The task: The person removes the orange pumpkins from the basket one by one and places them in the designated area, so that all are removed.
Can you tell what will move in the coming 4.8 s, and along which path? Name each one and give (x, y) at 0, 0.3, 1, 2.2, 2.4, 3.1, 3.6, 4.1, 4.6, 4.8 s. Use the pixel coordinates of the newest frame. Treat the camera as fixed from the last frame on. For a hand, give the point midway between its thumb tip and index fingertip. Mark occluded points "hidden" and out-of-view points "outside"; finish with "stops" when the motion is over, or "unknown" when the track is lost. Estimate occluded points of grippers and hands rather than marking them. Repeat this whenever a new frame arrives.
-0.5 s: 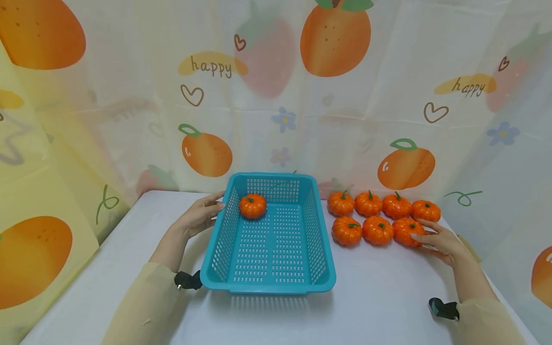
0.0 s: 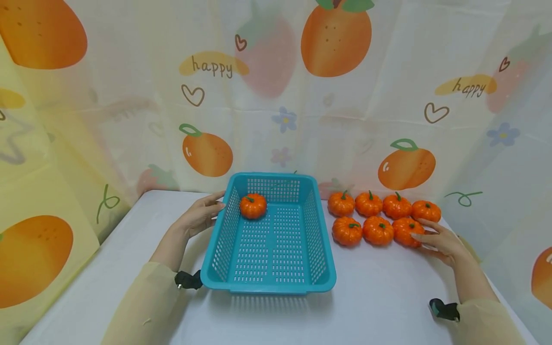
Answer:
right hand: (410, 225) (413, 224) (405, 196) (311, 156) (292, 157) (253, 173) (249, 185) (251, 194) (250, 202) (250, 203)

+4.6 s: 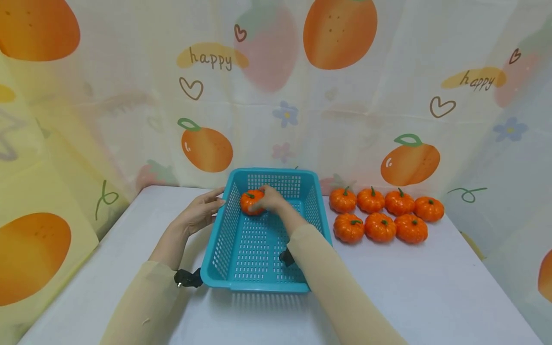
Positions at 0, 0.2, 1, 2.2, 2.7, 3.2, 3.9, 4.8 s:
small orange pumpkin: (254, 202) (254, 203) (257, 193) (277, 152) (308, 158) (341, 162) (397, 170) (446, 210)
right hand: (250, 198) (250, 199) (254, 189) (274, 149) (306, 154) (338, 158) (394, 166) (441, 205)

